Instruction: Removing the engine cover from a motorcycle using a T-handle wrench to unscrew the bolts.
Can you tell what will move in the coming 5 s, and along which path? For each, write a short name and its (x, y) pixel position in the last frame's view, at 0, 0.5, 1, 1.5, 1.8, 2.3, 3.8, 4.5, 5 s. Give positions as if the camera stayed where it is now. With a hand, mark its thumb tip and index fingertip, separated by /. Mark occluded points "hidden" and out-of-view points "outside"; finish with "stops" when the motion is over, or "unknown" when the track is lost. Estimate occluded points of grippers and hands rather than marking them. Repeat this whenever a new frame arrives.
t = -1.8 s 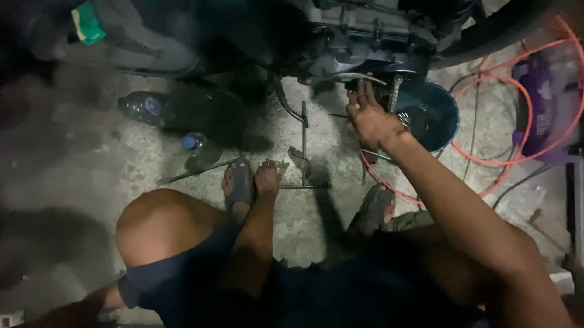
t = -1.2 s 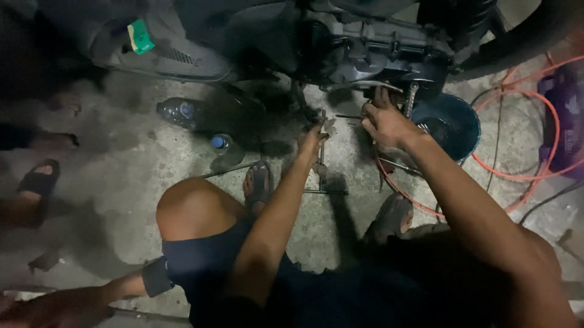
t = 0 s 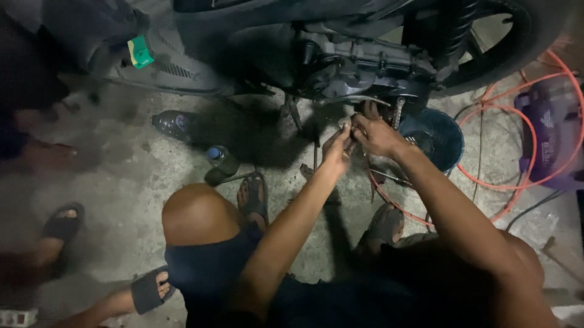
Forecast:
thin metal rod tool with black handle: (351, 127) (345, 123) (346, 121) (344, 122) (344, 120) (342, 122) (346, 115) stops
small dirty grey rag: (345, 126) (328, 117) (329, 113) (324, 115) (320, 120) (321, 119) (333, 117) (350, 129) (341, 124)
left hand: (350, 124)/(351, 126) (330, 113)/(331, 117) (332, 112)/(332, 114) (323, 111)/(324, 113) (319, 119)/(322, 121) (321, 115)/(325, 118) (338, 112)/(336, 111) (348, 121)/(350, 122) (341, 112)/(340, 111)

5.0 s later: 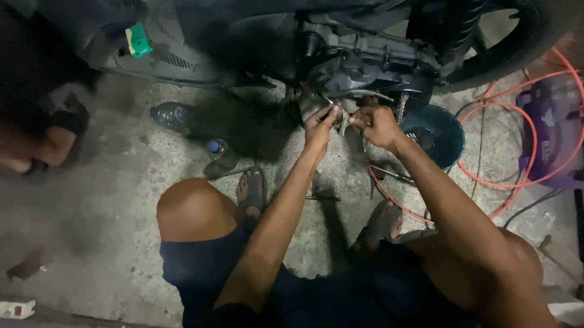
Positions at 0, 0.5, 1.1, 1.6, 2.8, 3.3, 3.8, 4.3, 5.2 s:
thin metal rod tool with black handle: (343, 111) (342, 112) (343, 115) (340, 112) (350, 123) (348, 120) (357, 125) (357, 116) (355, 110)
small dirty grey rag: (341, 118) (324, 108) (325, 108) (315, 121) (310, 150) (310, 150) hidden hidden hidden
left hand: (341, 106)/(340, 105) (326, 103)/(325, 100) (328, 103)/(328, 105) (312, 116)/(310, 119) (346, 99)/(357, 85) (346, 91)/(360, 76) (342, 93)/(365, 74) (339, 93)/(365, 73) (344, 96)/(362, 73)
right hand: (350, 119)/(353, 118) (352, 121)/(353, 120) (351, 121)/(354, 122) (352, 119)/(353, 120) (355, 125)/(357, 125) (353, 126)/(355, 124) (359, 134)/(357, 137) (359, 127)/(353, 130) (355, 108)/(354, 113)

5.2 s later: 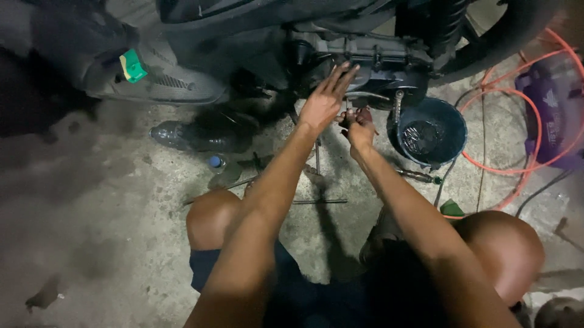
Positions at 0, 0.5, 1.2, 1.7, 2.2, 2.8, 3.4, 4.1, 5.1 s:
left hand: (336, 99)/(352, 74) (340, 89)/(351, 73) (340, 92)/(351, 75) (340, 89)/(351, 74) (339, 90)/(351, 75) (336, 93)/(352, 74) (333, 94)/(350, 75) (339, 92)/(350, 76) (329, 87)/(348, 69)
right hand: (349, 109)/(348, 114) (345, 97)/(348, 107) (348, 108)/(350, 105) (350, 105)/(347, 100) (347, 104)/(344, 100) (341, 107)/(340, 104) (339, 112)/(341, 109) (346, 106)/(346, 104) (415, 108)/(409, 111)

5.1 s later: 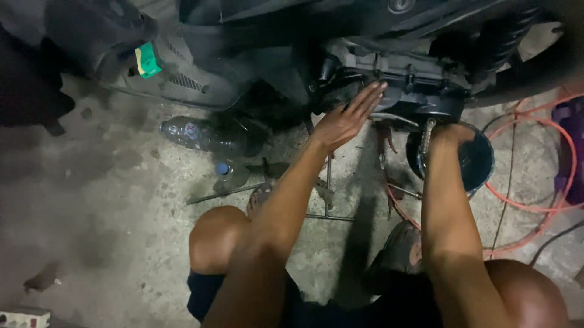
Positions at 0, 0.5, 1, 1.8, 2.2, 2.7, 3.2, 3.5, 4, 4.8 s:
left hand: (355, 101)/(380, 86) (351, 105)/(381, 92) (346, 103)/(381, 87) (374, 110)/(384, 84) (373, 110)/(383, 85) (370, 108)/(382, 86) (370, 110)/(385, 86) (364, 105)/(383, 87) (371, 110)/(384, 87) (360, 102)/(385, 87)
right hand: (443, 126)/(436, 128) (478, 138)/(454, 129) (391, 146)/(389, 152) (373, 127)/(366, 130) (370, 122)/(364, 130) (371, 113)/(372, 125) (372, 112)/(369, 112) (367, 114)/(369, 113) (372, 111)/(367, 110) (373, 112)/(370, 111)

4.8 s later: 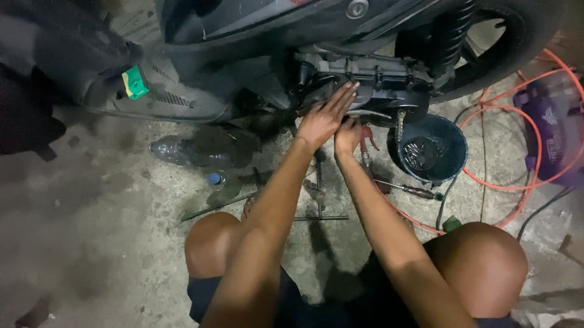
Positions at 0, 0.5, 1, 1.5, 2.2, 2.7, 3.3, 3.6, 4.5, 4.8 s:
left hand: (336, 106)/(356, 91) (342, 106)/(353, 85) (339, 106)/(351, 87) (341, 108)/(356, 91) (337, 106)/(354, 89) (336, 105)/(356, 90) (334, 104)/(356, 88) (335, 103)/(357, 88) (348, 106)/(352, 84) (338, 108)/(356, 91)

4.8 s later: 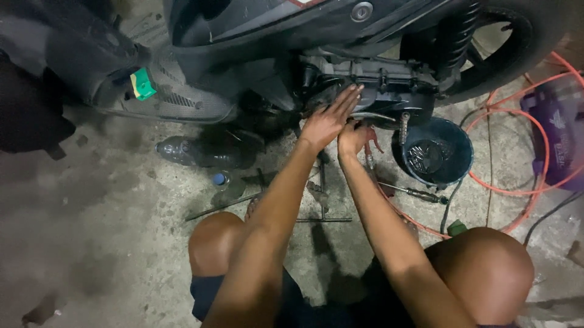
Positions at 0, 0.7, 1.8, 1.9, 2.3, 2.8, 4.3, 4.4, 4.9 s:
left hand: (341, 110)/(360, 93) (335, 107)/(360, 92) (346, 115)/(360, 96) (346, 113)/(361, 94) (345, 111)/(362, 93) (345, 112)/(360, 94) (352, 117)/(361, 93) (350, 116)/(361, 93) (333, 109)/(359, 92)
right hand: (355, 119)/(360, 124) (356, 119)/(360, 118) (354, 122)/(353, 124) (354, 120)/(355, 122) (357, 120)/(354, 123) (354, 119)/(352, 121) (355, 119)/(356, 121) (352, 123)/(353, 122) (353, 141)/(358, 133)

